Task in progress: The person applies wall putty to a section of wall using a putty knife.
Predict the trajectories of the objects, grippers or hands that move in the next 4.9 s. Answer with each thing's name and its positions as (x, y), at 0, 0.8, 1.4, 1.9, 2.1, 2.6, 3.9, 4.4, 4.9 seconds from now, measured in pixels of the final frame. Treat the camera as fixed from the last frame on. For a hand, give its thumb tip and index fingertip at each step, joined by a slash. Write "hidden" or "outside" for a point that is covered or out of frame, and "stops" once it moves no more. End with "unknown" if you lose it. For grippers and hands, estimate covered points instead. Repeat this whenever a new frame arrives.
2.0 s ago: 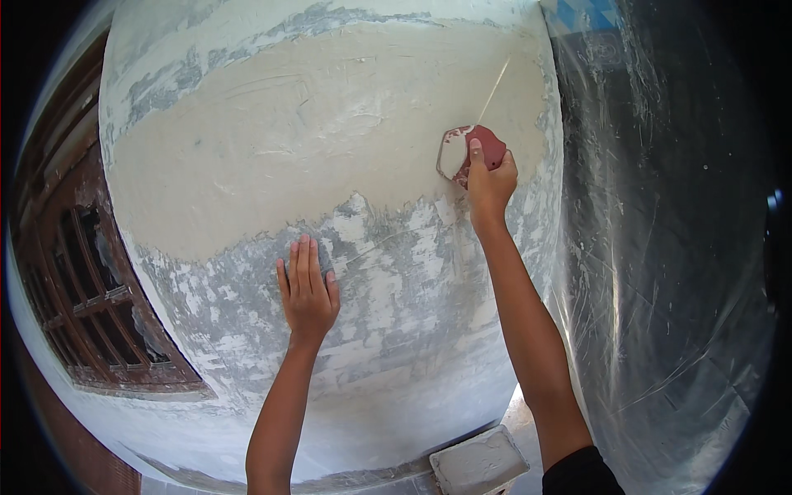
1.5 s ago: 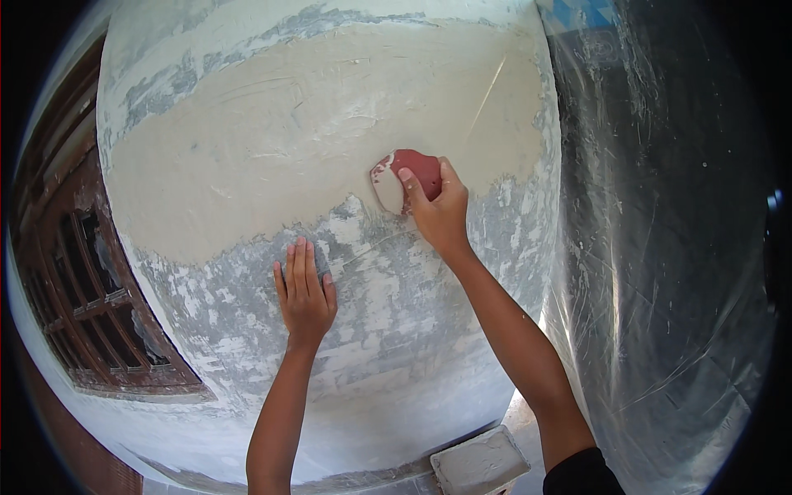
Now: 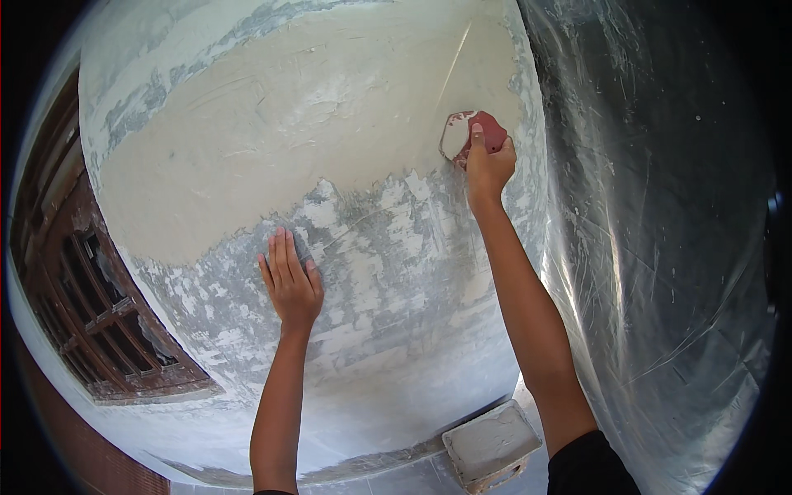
red plastic putty scraper: (473, 139) (407, 158) (504, 228) (505, 367) (509, 414) (492, 458) (481, 470) (478, 471) (488, 463)
right hand: (466, 123)/(472, 129) (417, 149)/(429, 143) (511, 219)/(510, 218) (513, 359)/(511, 359) (513, 408)/(514, 407) (496, 456)/(497, 453) (486, 468)/(482, 465) (479, 469)/(475, 468) (485, 460)/(484, 458)

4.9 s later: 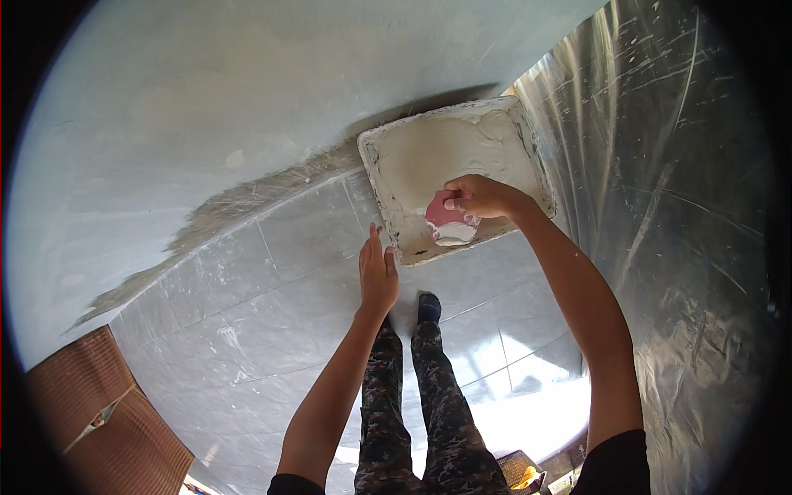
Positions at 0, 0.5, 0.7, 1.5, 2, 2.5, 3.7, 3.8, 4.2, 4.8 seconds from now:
red plastic putty scraper: (452, 218) (527, 116) hidden hidden hidden hidden hidden hidden hidden hidden
left hand: (388, 249)/(373, 222) (333, 147)/(314, 99) unknown
right hand: (449, 211)/(444, 202) (551, 105)/(521, 88) unknown

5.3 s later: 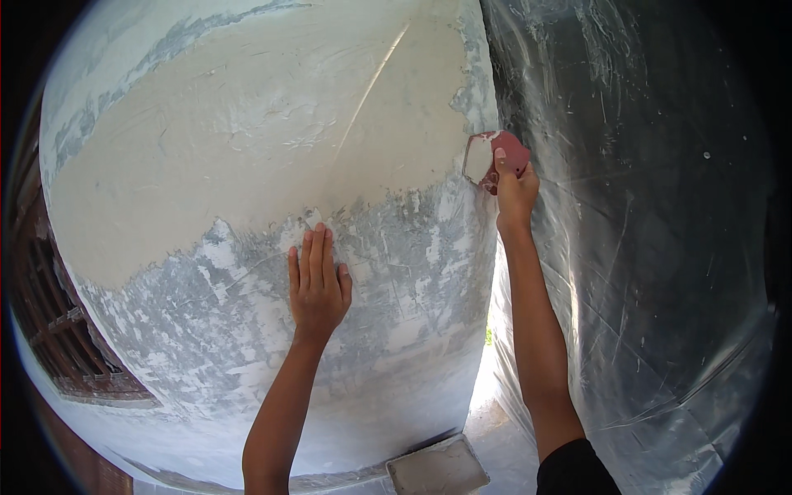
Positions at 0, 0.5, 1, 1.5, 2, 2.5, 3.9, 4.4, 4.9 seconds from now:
red plastic putty scraper: (495, 160) (449, 176) (436, 163) (502, 133) (471, 158) (435, 154) (452, 168) (492, 127) (449, 125)
right hand: (485, 151)/(485, 152) (463, 164)/(471, 161) (442, 154)/(454, 148) (482, 125)/(488, 126) (469, 152)/(475, 148) (441, 144)/(455, 134) (463, 153)/(471, 144) (480, 120)/(485, 122) (454, 121)/(462, 116)

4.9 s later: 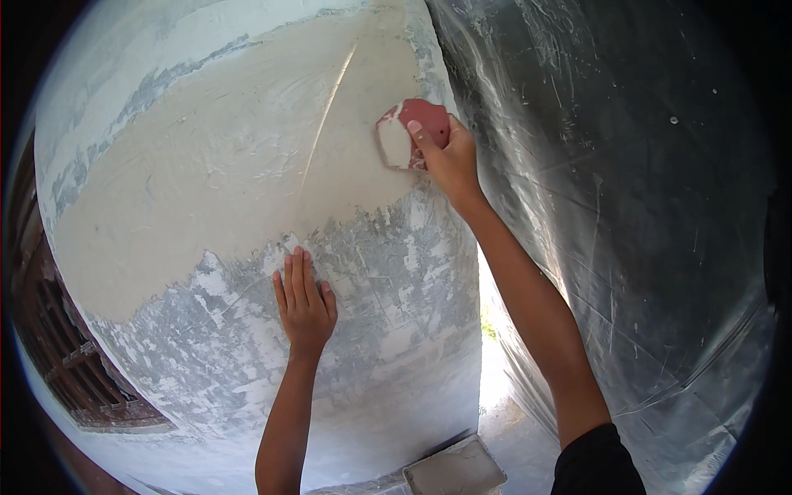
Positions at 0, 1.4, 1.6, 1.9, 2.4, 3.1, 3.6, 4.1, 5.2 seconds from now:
red plastic putty scraper: (412, 134) (450, 144) (451, 154) (437, 159) (439, 158) (413, 176) (461, 136) (375, 169) (467, 260)
left hand: (318, 284)/(302, 255) (314, 284)/(299, 255) (315, 284)/(298, 255) (313, 283)/(296, 254) (314, 286)/(298, 257) (314, 285)/(297, 257) (315, 284)/(300, 255) (314, 286)/(299, 257) (332, 321)/(318, 294)
right hand: (415, 130)/(425, 123) (441, 145)/(457, 139) (438, 154)/(453, 147) (440, 154)/(455, 149) (439, 156)/(448, 147) (422, 170)/(435, 155) (442, 134)/(456, 130) (389, 156)/(406, 139) (468, 250)/(468, 246)

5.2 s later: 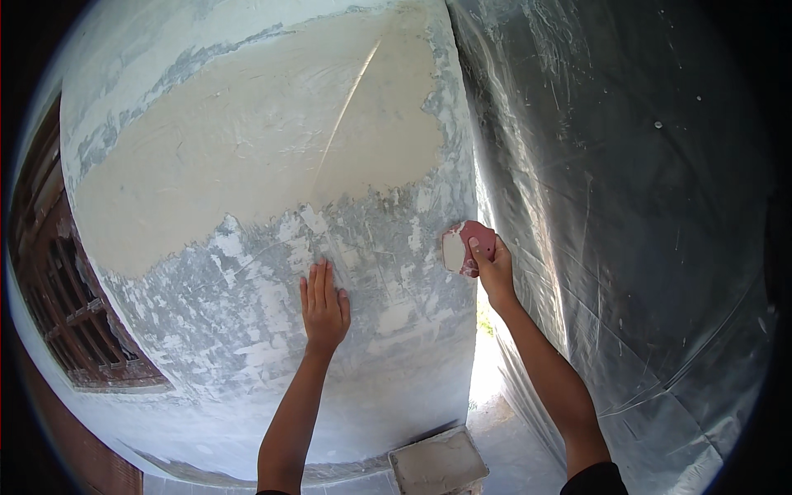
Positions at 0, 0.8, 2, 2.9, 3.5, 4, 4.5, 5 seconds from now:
red plastic putty scraper: (469, 247) (449, 416) (429, 479) (428, 493) (424, 493) (439, 482) (421, 437) (392, 354)
left hand: (338, 293)/(328, 266) (356, 436)/(358, 425) outside/(397, 490) outside/(397, 489) outside/(397, 490) outside/(392, 486) (362, 443)/(357, 428) (289, 371)/(278, 346)
right hand: (471, 238)/(471, 235) (454, 410)/(455, 408) (437, 480)/(434, 477) (437, 494)/(431, 491) (424, 492)/(421, 488) (434, 477)/(435, 476) (426, 433)/(422, 431) (401, 358)/(399, 348)

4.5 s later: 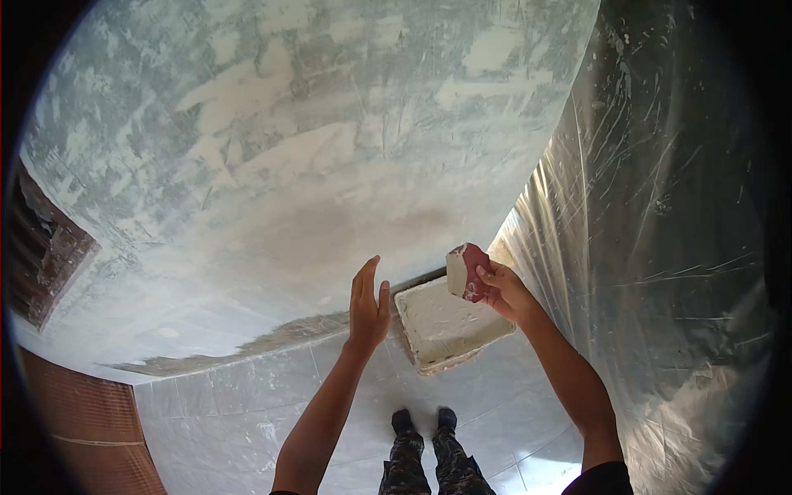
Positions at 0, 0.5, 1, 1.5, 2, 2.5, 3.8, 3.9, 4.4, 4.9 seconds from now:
red plastic putty scraper: (469, 272) (515, 90) hidden hidden outside outside hidden hidden hidden hidden
left hand: (385, 283)/(377, 259) (288, 117)/(271, 66) unknown
right hand: (479, 266)/(467, 263) (540, 96)/(522, 85) unknown

